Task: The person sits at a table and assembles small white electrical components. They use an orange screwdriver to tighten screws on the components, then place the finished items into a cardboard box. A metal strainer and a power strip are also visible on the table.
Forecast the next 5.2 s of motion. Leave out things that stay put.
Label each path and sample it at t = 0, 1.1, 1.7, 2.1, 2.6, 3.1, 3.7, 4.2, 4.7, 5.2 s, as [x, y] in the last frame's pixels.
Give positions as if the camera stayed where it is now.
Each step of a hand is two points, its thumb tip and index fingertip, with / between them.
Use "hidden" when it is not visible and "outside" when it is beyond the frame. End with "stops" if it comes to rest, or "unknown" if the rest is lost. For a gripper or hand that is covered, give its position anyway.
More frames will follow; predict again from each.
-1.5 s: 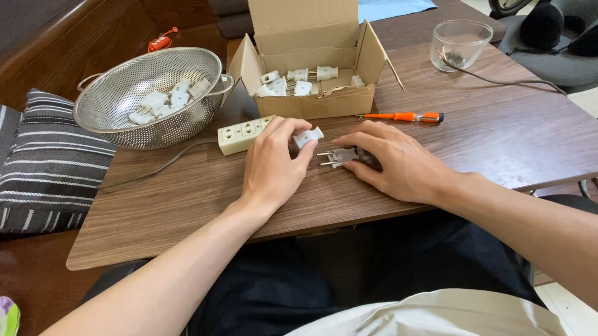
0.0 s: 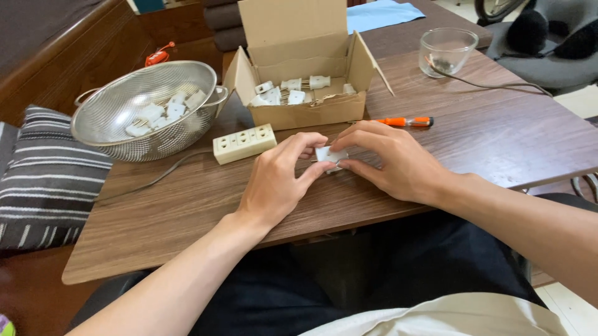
white plug cover: [330, 154] [347, 146] [345, 157] [344, 158] [342, 156] [340, 158] stops
left hand: [331, 163]/[325, 142] [337, 179]/[332, 137] [328, 180]/[328, 140] [325, 179]/[329, 143] [324, 178]/[328, 142] [325, 178]/[326, 141] [325, 176]/[327, 145] [331, 175]/[332, 164] [331, 177]/[331, 160] [337, 173]/[321, 147]
right hand: [342, 164]/[334, 151] [354, 158]/[346, 141] [350, 169]/[341, 152] [349, 169]/[341, 153] [347, 167]/[341, 151] [345, 171]/[339, 156] [341, 172]/[337, 154] [345, 169]/[340, 158] stops

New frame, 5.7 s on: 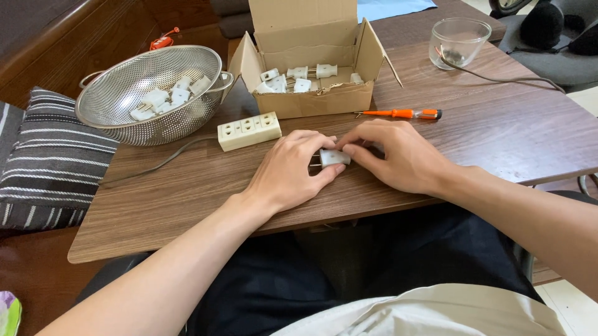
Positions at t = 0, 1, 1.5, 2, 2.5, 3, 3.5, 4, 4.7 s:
left hand: [337, 170]/[332, 149] [342, 176]/[338, 157] [344, 176]/[341, 157] [342, 175]/[342, 157] [339, 171]/[339, 158] [335, 169]/[340, 152] [337, 168]/[337, 149] [335, 165]/[333, 148] [333, 163]/[333, 142]
right hand: [346, 148]/[340, 147] [351, 154]/[346, 146] [352, 154]/[342, 149] [352, 152]/[342, 145] [356, 150]/[351, 144] [358, 151]/[359, 146] [345, 157]/[346, 153] [347, 158]/[341, 156] [343, 160]/[337, 153]

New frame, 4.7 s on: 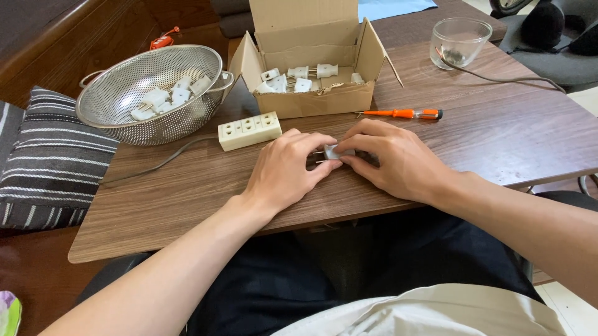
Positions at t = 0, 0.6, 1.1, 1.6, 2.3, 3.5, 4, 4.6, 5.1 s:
left hand: [334, 163]/[334, 142] [331, 162]/[334, 154] [332, 163]/[333, 155] [332, 164]/[332, 155] [332, 164]/[332, 155] [333, 165]/[332, 156] [333, 165]/[332, 156] [334, 166]/[332, 156] [331, 162]/[327, 155]
right hand: [344, 160]/[338, 153] [367, 136]/[362, 112] [366, 137]/[362, 119] [366, 138]/[364, 121] [362, 139]/[351, 119] [363, 139]/[359, 135] [361, 141]/[359, 137] [365, 141]/[366, 138] [369, 134]/[367, 129]

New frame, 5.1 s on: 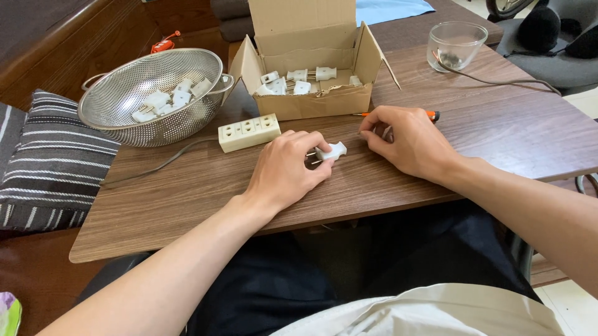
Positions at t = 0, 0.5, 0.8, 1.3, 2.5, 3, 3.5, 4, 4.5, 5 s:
white plug cover: [334, 150] [316, 124] [333, 128] [334, 129] [337, 133] [305, 117] [302, 116] [304, 115] [304, 115] [308, 121]
white plug body with prongs: [329, 154] [313, 131] [329, 135] [331, 137] [333, 136] [300, 120] [298, 120] [298, 119] [299, 119] [303, 125]
orange screwdriver: [431, 116] [431, 116] [431, 116] [431, 116] [431, 116] [398, 115] [379, 101] [360, 114] [358, 116] [360, 121]
left hand: [330, 163]/[325, 156] [313, 120]/[311, 125] [329, 123]/[327, 129] [330, 126]/[325, 133] [343, 141]/[339, 136] [307, 130]/[311, 131] [305, 128]/[302, 124] [307, 127]/[303, 124] [307, 127]/[302, 124] [315, 130]/[302, 127]
right hand: [367, 136]/[365, 131] [351, 138]/[348, 131] [343, 143]/[338, 138] [345, 138]/[344, 135] [344, 135]/[344, 127] [404, 120]/[410, 106] [395, 111]/[391, 100] [370, 110]/[360, 108] [365, 121]/[357, 115] [367, 116]/[369, 121]

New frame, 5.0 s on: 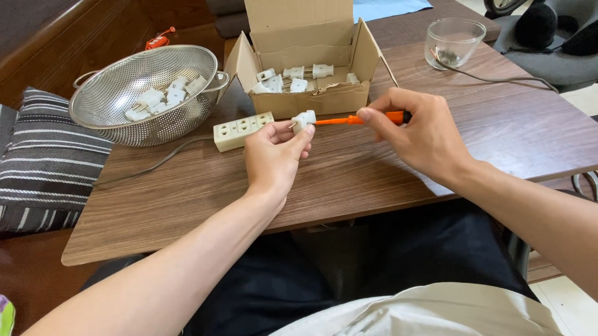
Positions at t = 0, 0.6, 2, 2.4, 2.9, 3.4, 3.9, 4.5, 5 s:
left hand: [312, 129]/[299, 125] [313, 131]/[300, 128] [313, 131]/[300, 130] [315, 134]/[301, 131] [315, 137]/[304, 132] stops
right hand: [365, 114]/[367, 119] [367, 112]/[368, 119] [358, 131]/[360, 124] [365, 125]/[362, 131] [360, 132]/[359, 122] [363, 128]/[359, 136] [366, 132]/[364, 121] [365, 135]/[363, 132] [366, 132]/[363, 137]

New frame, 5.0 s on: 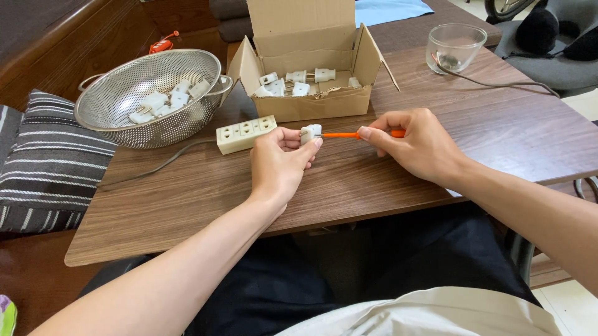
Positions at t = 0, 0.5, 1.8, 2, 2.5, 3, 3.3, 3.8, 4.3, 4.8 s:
left hand: [319, 143]/[306, 139] [319, 142]/[306, 138] [317, 136]/[304, 135] [317, 134]/[304, 135] [316, 130]/[304, 132] [315, 131]/[302, 132] [315, 130]/[303, 132] [315, 131]/[302, 132] [319, 136]/[304, 135] [319, 137]/[304, 135]
right hand: [368, 136]/[365, 141] [365, 133]/[364, 143] [360, 132]/[361, 141] [360, 132]/[359, 141] [357, 124]/[364, 143] [364, 130]/[362, 137] stops

